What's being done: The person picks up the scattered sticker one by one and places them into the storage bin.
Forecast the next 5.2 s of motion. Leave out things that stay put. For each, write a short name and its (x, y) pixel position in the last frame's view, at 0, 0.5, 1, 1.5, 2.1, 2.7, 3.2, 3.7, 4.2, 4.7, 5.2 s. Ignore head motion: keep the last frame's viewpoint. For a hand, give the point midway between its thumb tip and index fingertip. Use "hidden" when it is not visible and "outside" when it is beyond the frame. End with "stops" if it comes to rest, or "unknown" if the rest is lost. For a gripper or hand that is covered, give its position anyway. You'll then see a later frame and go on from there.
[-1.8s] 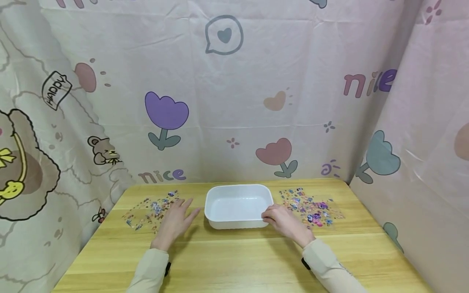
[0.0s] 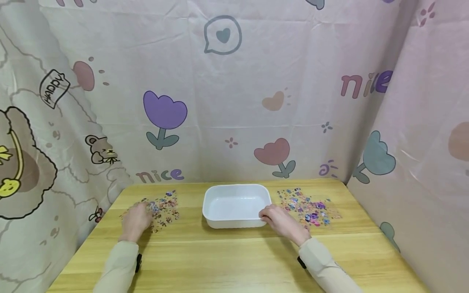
clear sticker sheet with sparse blue designs: (138, 213) (138, 213) (138, 213) (140, 213) (138, 214) (136, 217) (136, 211) (136, 203) (139, 195) (158, 189) (174, 187)
left hand: (143, 209) (122, 217) (122, 213) (123, 225) (120, 224) (112, 220) (110, 204) (108, 194) (110, 186) (128, 180) (149, 177)

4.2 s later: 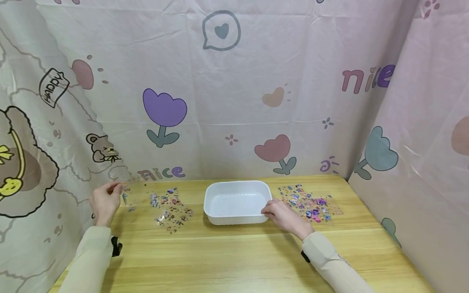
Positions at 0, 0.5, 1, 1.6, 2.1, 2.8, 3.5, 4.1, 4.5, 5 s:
clear sticker sheet with sparse blue designs: (140, 194) (158, 187) (174, 185) (190, 180) (214, 182) (236, 201) (247, 204) stops
left hand: (112, 184) (130, 179) (150, 176) (169, 168) (193, 171) (219, 188) (229, 197) (231, 199) (230, 202) (221, 194)

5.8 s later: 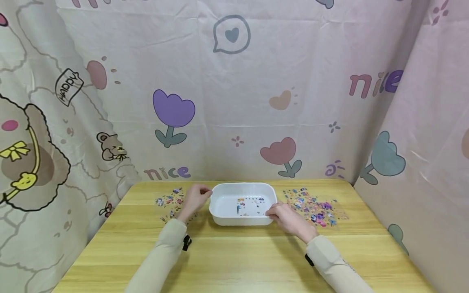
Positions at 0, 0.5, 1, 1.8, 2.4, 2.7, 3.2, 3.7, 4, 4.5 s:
clear sticker sheet with brown designs: (173, 216) (173, 216) (173, 216) (173, 216) (182, 215) (182, 214) (185, 205) (186, 190) (189, 185) (214, 176)
left hand: (206, 194) (192, 201) (177, 204) (158, 219) (159, 220) (156, 217) (158, 200) (161, 185) (164, 178) (189, 171)

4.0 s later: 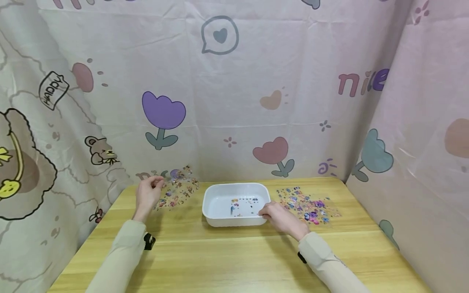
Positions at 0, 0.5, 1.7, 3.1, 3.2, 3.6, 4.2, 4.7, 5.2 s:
clear sticker sheet with brown designs: (178, 188) (204, 178) (241, 204) (244, 207) stops
left hand: (156, 181) (180, 173) (222, 198) (224, 203) (224, 203) (223, 201) (222, 199) (213, 198) (192, 192)

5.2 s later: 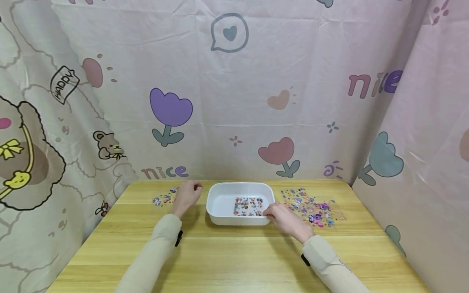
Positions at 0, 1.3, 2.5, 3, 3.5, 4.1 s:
clear sticker sheet with pink and purple designs: (165, 198) (165, 198) (174, 200) (173, 199) (178, 203) (175, 197)
left hand: (196, 189) (155, 209) (158, 211) (156, 212) (152, 210) (150, 196)

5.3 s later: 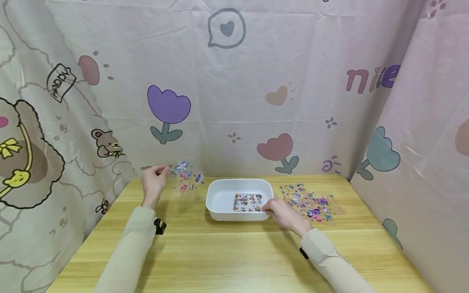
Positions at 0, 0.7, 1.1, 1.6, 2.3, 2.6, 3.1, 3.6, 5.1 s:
clear sticker sheet with pink and purple designs: (188, 177) (215, 180) (228, 191) (239, 197) (240, 202) (241, 201) (245, 203) stops
left hand: (160, 168) (191, 168) (207, 179) (219, 187) (219, 196) (220, 193) (222, 195) (219, 195) (211, 217)
right hand: (260, 214) (260, 215) (259, 214) (259, 215) (259, 216) (259, 216) (259, 215) (259, 215) (282, 210)

